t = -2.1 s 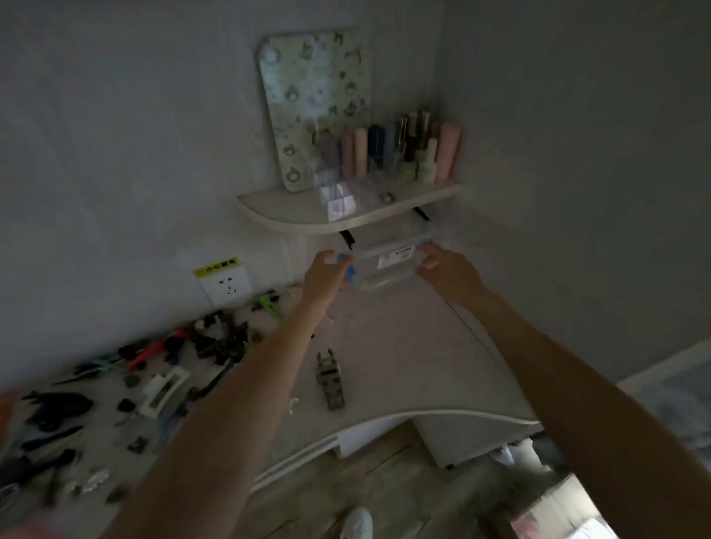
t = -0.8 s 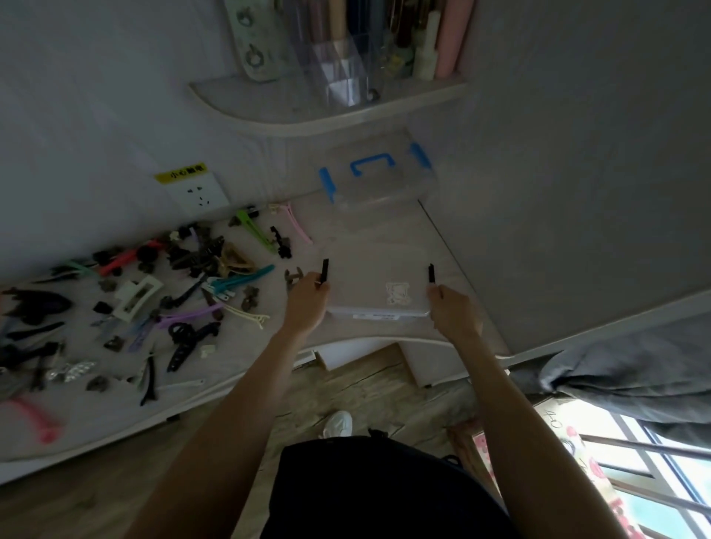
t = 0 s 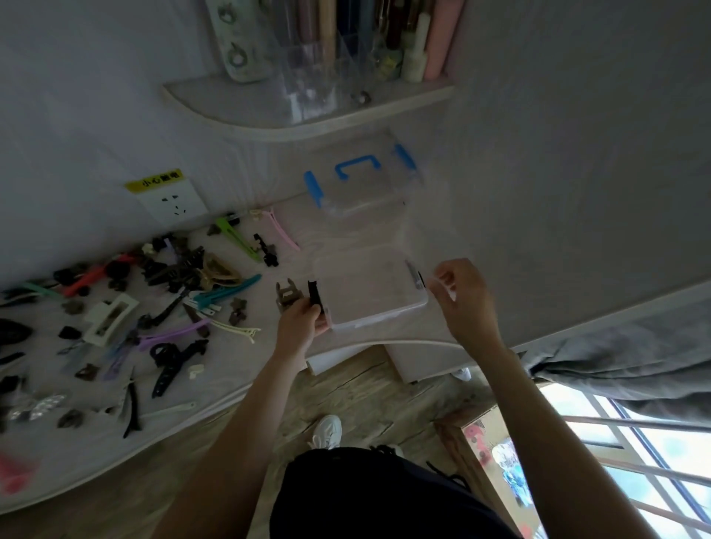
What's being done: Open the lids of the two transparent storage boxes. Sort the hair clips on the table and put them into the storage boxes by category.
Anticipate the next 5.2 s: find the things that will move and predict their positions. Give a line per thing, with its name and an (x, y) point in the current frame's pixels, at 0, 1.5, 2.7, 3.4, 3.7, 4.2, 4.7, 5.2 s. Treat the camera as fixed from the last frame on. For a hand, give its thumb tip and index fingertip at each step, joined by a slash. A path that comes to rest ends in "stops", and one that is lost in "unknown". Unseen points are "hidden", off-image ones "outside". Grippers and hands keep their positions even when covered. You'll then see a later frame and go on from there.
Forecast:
clear storage box with black latches: (367, 293) (396, 279) stops
clear storage box with blue latches: (364, 187) (358, 186) (339, 208) (357, 219) (365, 215) stops
clear lid with blue handle: (359, 169) (359, 169) (340, 189) (343, 168) hidden hidden hidden hidden
olive chain-shaped claw clip: (288, 295) (288, 295) (288, 295) (288, 295) (288, 295) (288, 295) (205, 288) (174, 264)
cream rectangular claw clip: (110, 319) (110, 319) (110, 319) (110, 319) (110, 319) (110, 319) (110, 319) (86, 282)
black looped claw clip: (173, 363) (173, 363) (173, 363) (173, 363) (173, 363) (173, 363) (170, 343) (146, 308)
left hand: (316, 310)/(326, 307) (327, 188)/(305, 187) (284, 218)/(284, 207) (307, 232)/(299, 222) (276, 234)/(276, 216) (198, 385)/(119, 382) (185, 344)/(140, 325) (94, 300)/(78, 280)
right hand: (430, 280)/(436, 277) (372, 219)/(366, 196) (355, 216)/(352, 206) (370, 186)/(360, 167) (378, 248)/(368, 232) (278, 349)/(280, 284) (202, 347)/(199, 281) (186, 277)/(208, 241)

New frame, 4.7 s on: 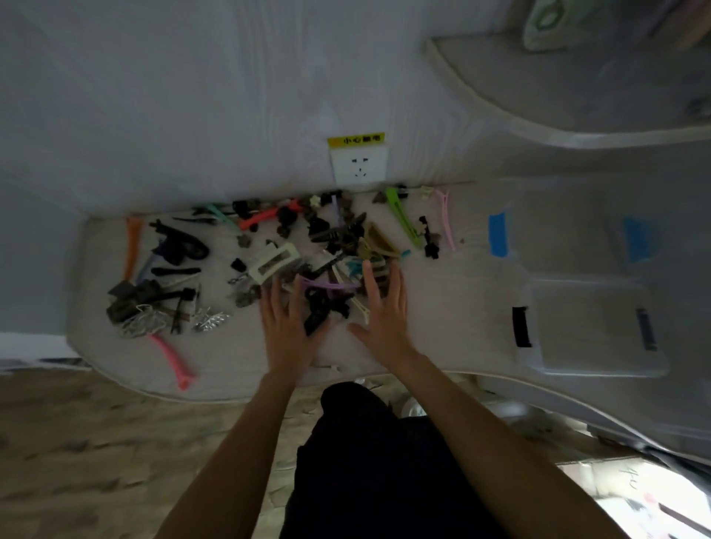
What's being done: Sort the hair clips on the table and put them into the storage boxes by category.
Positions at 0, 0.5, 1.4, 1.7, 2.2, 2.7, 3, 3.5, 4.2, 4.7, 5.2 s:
olive chain-shaped claw clip: (379, 276) (357, 241) (424, 266) (544, 259) (594, 229) (526, 244) stops
cream rectangular claw clip: (273, 262) (263, 225) (368, 240) (493, 214) (526, 226) (555, 236) (572, 241) (572, 241) (572, 241) (572, 241) hidden
tan claw clip: (378, 241) (378, 241) (378, 241) (378, 241) (378, 241) (378, 241) (378, 241) (371, 211) (460, 229) (629, 218) (592, 230)
dark brown toothed claw clip: (338, 233) (338, 233) hidden hidden hidden hidden hidden (343, 211) (348, 215) (553, 210) (557, 261)
black looped claw clip: (319, 307) (307, 267) stops
left hand: (333, 314)/(295, 279) (270, 248)/(260, 223) (363, 228)/(348, 218) (490, 209)/(479, 195) (545, 217)/(538, 205) (513, 232)/(515, 206) (399, 219)/(405, 209) (344, 215)/(336, 191) (341, 219)/(338, 191) (556, 205)/(555, 183) (569, 219)/(553, 221)
right hand: (346, 322)/(367, 261) (354, 251)/(383, 218) (416, 284)/(437, 245) (535, 265)/(559, 249) (587, 230)/(619, 212) (541, 234)/(549, 217) (480, 243)/(471, 229) (374, 229)/(369, 194) (443, 252)/(472, 234) (625, 226)/(664, 227) (605, 234)/(624, 219)

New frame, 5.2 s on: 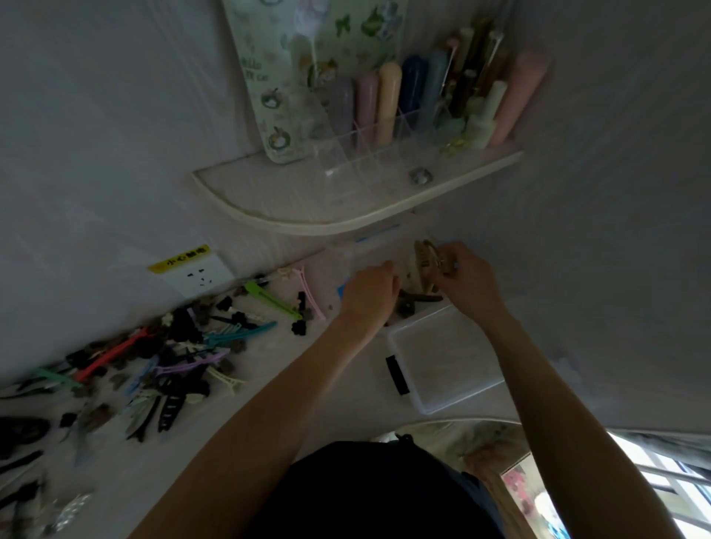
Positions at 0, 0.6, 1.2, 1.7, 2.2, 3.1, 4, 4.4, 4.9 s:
black looped claw clip: (176, 398) (176, 398) (176, 397) (181, 398) (93, 434) (304, 316) (360, 302) (383, 296) hidden
small black claw clip: hidden hidden hidden (187, 340) (138, 353) (376, 298) hidden hidden hidden
left hand: (396, 268)/(388, 271) (257, 344)/(252, 319) (177, 416)/(146, 390) (183, 407)/(163, 380) (109, 439)/(72, 429) (313, 330)/(297, 295) (313, 305)/(316, 294) (138, 481)/(129, 462) (20, 532)/outside
right hand: (428, 271)/(438, 253) (321, 334)/(309, 317) (212, 394)/(190, 359) (194, 351)/(178, 333) (149, 365)/(125, 348) (368, 307)/(374, 289) (383, 298)/(377, 289) (235, 487)/(210, 431) (151, 465)/(144, 429)

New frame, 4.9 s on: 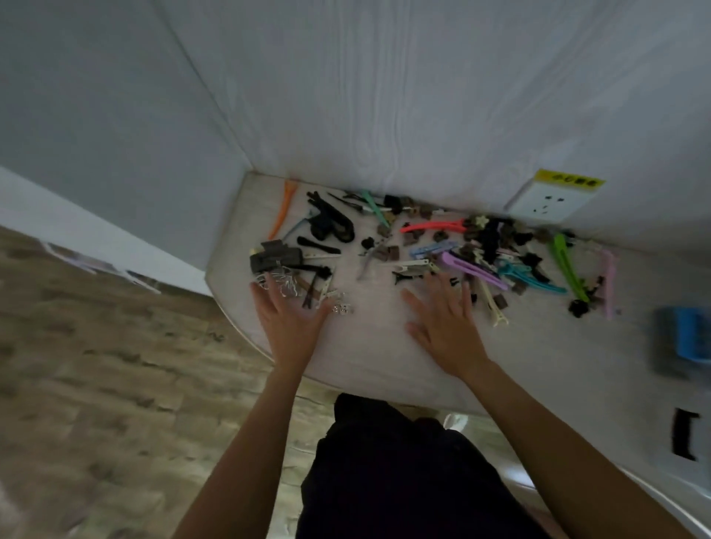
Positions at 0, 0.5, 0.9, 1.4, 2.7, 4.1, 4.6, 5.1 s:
large black claw clip: (330, 219) (378, 203) (390, 212) (444, 231) outside outside outside outside
gray-brown blocky claw clip: (276, 258) (358, 226) (364, 231) (393, 235) outside outside outside hidden
silver wire claw clip: (282, 283) (357, 254) (356, 262) (386, 262) stops
left hand: (331, 296)/(273, 277) (387, 268)/(356, 241) (371, 253)/(357, 213) (391, 253)/(390, 227) outside outside outside (584, 289)/(572, 274)
right hand: (409, 319)/(409, 288) (387, 226)/(382, 197) (397, 241)/(385, 205) (438, 246)/(448, 206) outside outside outside (620, 333)/(605, 307)

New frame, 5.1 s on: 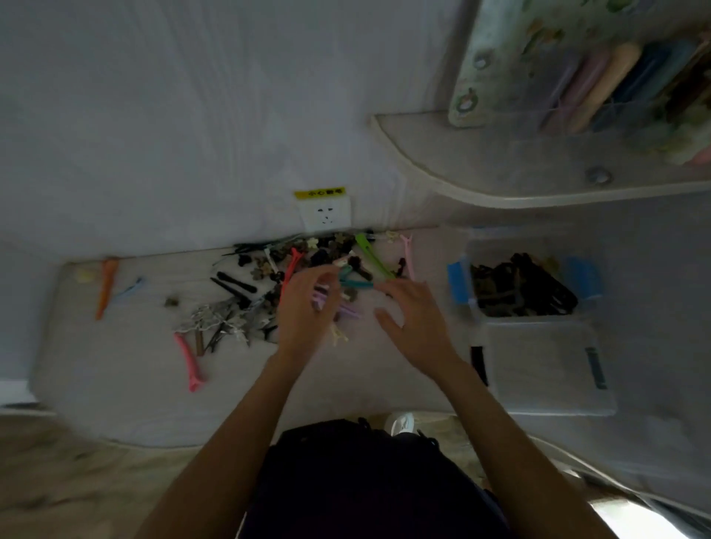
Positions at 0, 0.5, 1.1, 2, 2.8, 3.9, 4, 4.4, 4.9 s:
hot pink long hair clip: (188, 361) (178, 348) (186, 323) (280, 263) (307, 316) (271, 278) (265, 269) (254, 255) (399, 284)
red long hair clip: (291, 270) (291, 270) (291, 270) (289, 260) (310, 320) (279, 280) (274, 270) (266, 257) (409, 292)
purple long hair clip: (337, 303) (315, 295) (324, 294) (333, 310) (366, 276) (335, 285) (340, 279) (366, 257) (547, 320)
teal long hair clip: (355, 281) (355, 281) (355, 281) (355, 281) (342, 277) (318, 270) (323, 266) (356, 238) (541, 296)
pale yellow long hair clip: (337, 332) hidden hidden hidden hidden (334, 294) (334, 287) (352, 255) (529, 326)
left hand: (336, 281)/(334, 270) (193, 362)/(183, 346) (184, 339)/(185, 321) (282, 274)/(277, 256) (294, 329)/(293, 305) (276, 294)/(277, 291) (273, 285)/(275, 278) (262, 263)/(272, 243) (397, 301)/(400, 285)
right hand: (376, 306)/(375, 287) (287, 342)/(299, 299) (314, 302)/(326, 282) (323, 309)/(333, 301) (357, 287)/(363, 273) (322, 291)/(338, 282) (330, 289)/(342, 281) (333, 266)/(331, 271) (508, 334)/(514, 336)

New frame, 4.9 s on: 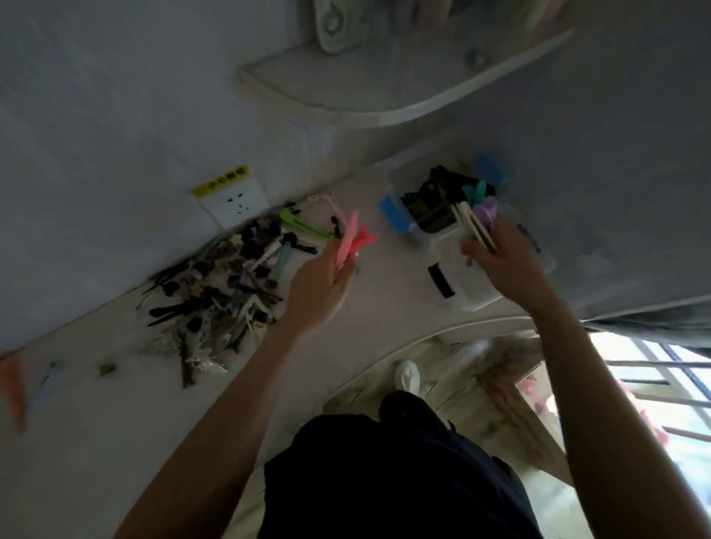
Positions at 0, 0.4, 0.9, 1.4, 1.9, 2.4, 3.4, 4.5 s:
hot pink long hair clip: (348, 238) (492, 238) (485, 277) stops
red long hair clip: (361, 241) (428, 255) (499, 269) stops
purple long hair clip: (487, 213) (537, 211) (471, 251) stops
teal long hair clip: (475, 193) (528, 193) (461, 251) (484, 269) stops
pale yellow long hair clip: (474, 226) (529, 222) (473, 259) (486, 253) stops
light pink long hair clip: (334, 207) (334, 207) (334, 207) (334, 207) (333, 208) (310, 219) (298, 213) (314, 244)
lime green long hair clip: (304, 224) (304, 224) (304, 224) (304, 224) (304, 224) (304, 224) (295, 223) (313, 254)
thin pale pink hair clip: hidden (279, 252) (279, 252) (279, 252) (273, 251) (268, 249) (269, 247) (272, 269)
left hand: (354, 253)/(349, 239) (475, 250)/(468, 237) (465, 284)/(447, 266) (339, 293)/(336, 279) (280, 259)/(263, 241) (275, 274)/(273, 264) (276, 273)/(270, 261) (257, 277)/(258, 272)
right hand: (462, 239)/(467, 238) (536, 227)/(546, 222) (487, 268)/(488, 247) (408, 265)/(399, 257) (345, 224)/(337, 225) (310, 231)/(317, 221) (293, 245)/(302, 212) (322, 257)/(328, 249)

